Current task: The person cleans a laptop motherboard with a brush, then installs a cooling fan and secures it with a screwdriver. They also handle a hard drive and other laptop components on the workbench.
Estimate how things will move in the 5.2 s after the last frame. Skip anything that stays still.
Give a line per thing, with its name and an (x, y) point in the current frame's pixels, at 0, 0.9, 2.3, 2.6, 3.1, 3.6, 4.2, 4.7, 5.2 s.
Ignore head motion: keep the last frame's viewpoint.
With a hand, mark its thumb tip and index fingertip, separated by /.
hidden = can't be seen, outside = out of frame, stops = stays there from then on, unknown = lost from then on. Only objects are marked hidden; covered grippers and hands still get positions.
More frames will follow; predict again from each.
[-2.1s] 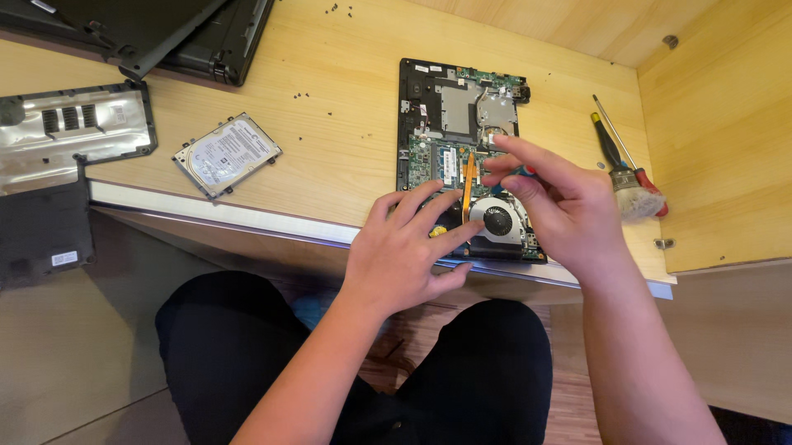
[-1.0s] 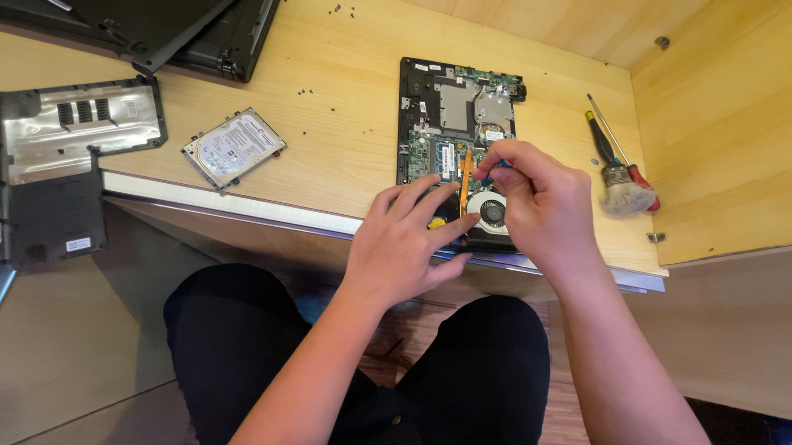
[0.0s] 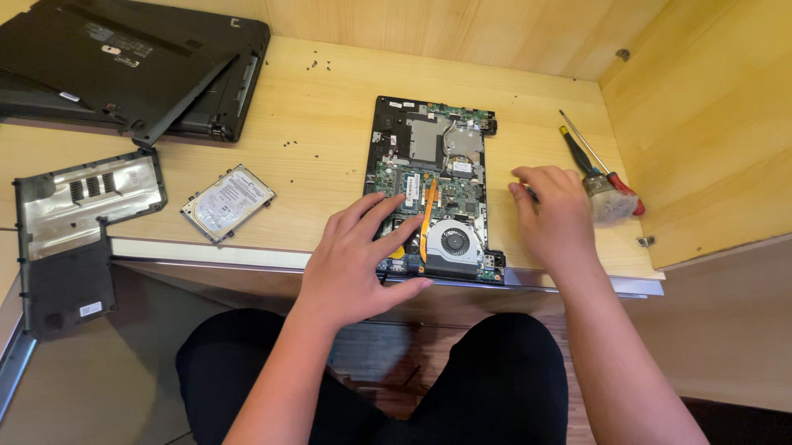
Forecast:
small blue screwdriver with red cap: (532, 193) (549, 208) stops
left hand: (429, 282)/(424, 220) (431, 277)/(422, 220) (396, 270)/(390, 222) (398, 273)/(385, 224) (437, 299)/(414, 258) (473, 351)/(485, 310) (388, 206)/(377, 177) (390, 206)/(378, 181) (390, 207)/(378, 183)
right hand: (515, 186)/(514, 176) (481, 213)/(473, 208) (496, 212)/(487, 209) (495, 206)/(485, 205) (485, 281)/(497, 250) (526, 262)/(533, 244) (481, 201)/(480, 195) (496, 215)/(502, 209) (491, 215)/(487, 208)

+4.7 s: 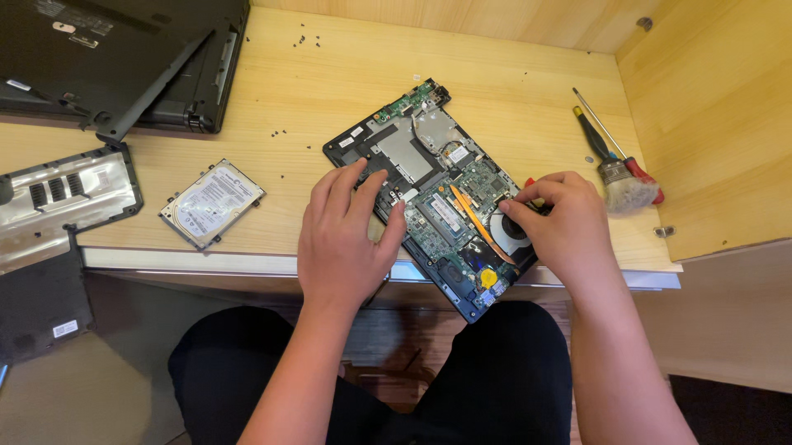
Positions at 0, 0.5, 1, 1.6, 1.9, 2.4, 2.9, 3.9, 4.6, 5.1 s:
left hand: (397, 202)/(383, 175) (398, 203)/(384, 177) (396, 202)/(383, 179) (396, 203)/(382, 180) (403, 206)/(386, 180) (403, 207)/(386, 180) (459, 306)/(449, 213) (460, 232)/(455, 233) stops
right hand: (510, 206)/(516, 199) (505, 207)/(501, 199) (506, 210)/(498, 209) (509, 205)/(494, 193) (514, 207)/(492, 196) (500, 206)/(487, 209) (503, 202)/(500, 195) (469, 229)/(474, 222) (472, 227)/(479, 219) (469, 224)/(478, 216)

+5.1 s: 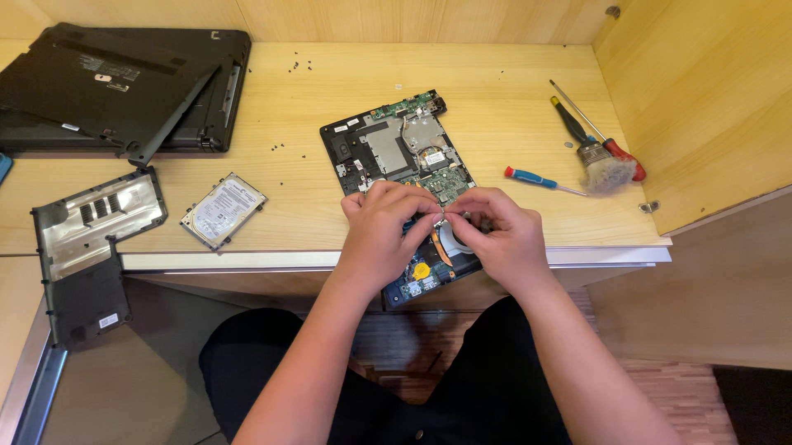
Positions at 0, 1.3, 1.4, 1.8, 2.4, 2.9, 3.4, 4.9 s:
left hand: (436, 218)/(435, 217) (413, 220)/(401, 191) (414, 221)/(400, 191) (413, 220)/(399, 191) (409, 217)/(397, 192) stops

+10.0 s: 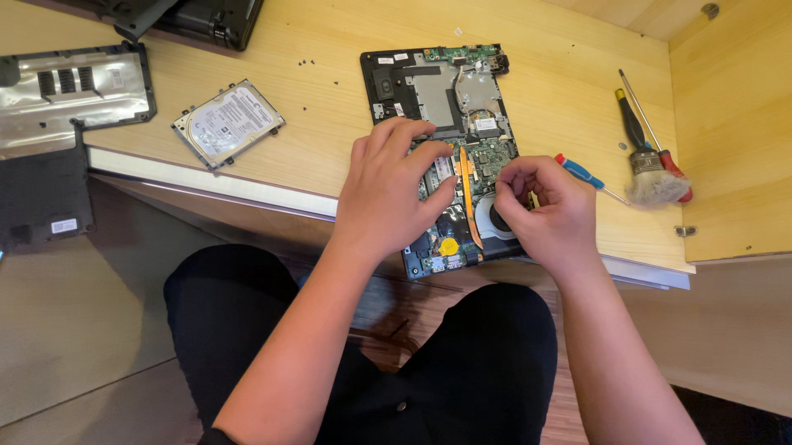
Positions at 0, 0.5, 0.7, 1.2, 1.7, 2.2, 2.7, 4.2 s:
small blue screwdriver with red cap: (592, 180) (592, 180) (592, 180) (592, 180) (592, 180) (592, 180) (592, 180) (573, 182)
right hand: (503, 180)/(504, 179) (507, 174)/(499, 172) (511, 177)/(500, 175) (503, 178)/(496, 172) (492, 190)/(488, 180) (489, 176)/(492, 183) (489, 187)/(490, 179) (589, 173)/(596, 175)

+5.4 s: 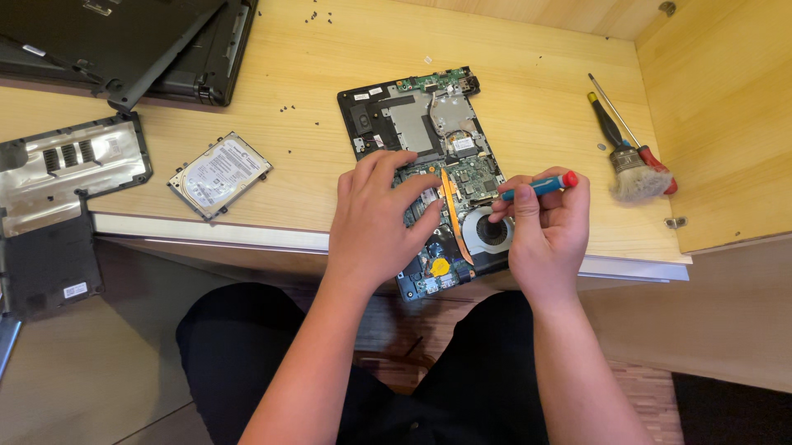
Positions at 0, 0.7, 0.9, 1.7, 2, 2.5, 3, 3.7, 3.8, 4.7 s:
open laptop chassis with motherboard: (434, 180) (434, 180) (434, 179) (435, 180) (432, 180) (433, 180) (437, 183) (417, 158) (417, 158) (428, 157)
small blue screwdriver with red cap: (520, 192) (517, 203) (518, 201) (525, 193) (523, 185) (532, 183) (618, 174) (614, 174) (614, 175) (582, 215)
left hand: (434, 204)/(434, 187) (440, 214)/(448, 203) (440, 215)/(448, 202) (441, 215)/(447, 206) (441, 215)/(448, 211) (442, 213)/(449, 207) (455, 231)/(458, 199) (450, 279)/(448, 228) (457, 269)/(450, 228) (241, 204)/(179, 166)
right hand: (527, 186)/(538, 182) (520, 202)/(525, 194) (523, 199)/(529, 192) (529, 189)/(535, 184) (535, 177)/(537, 174) (550, 174)/(556, 169) (626, 168)/(634, 170) (621, 165)/(636, 170) (620, 166)/(632, 171) (578, 207)/(564, 180)

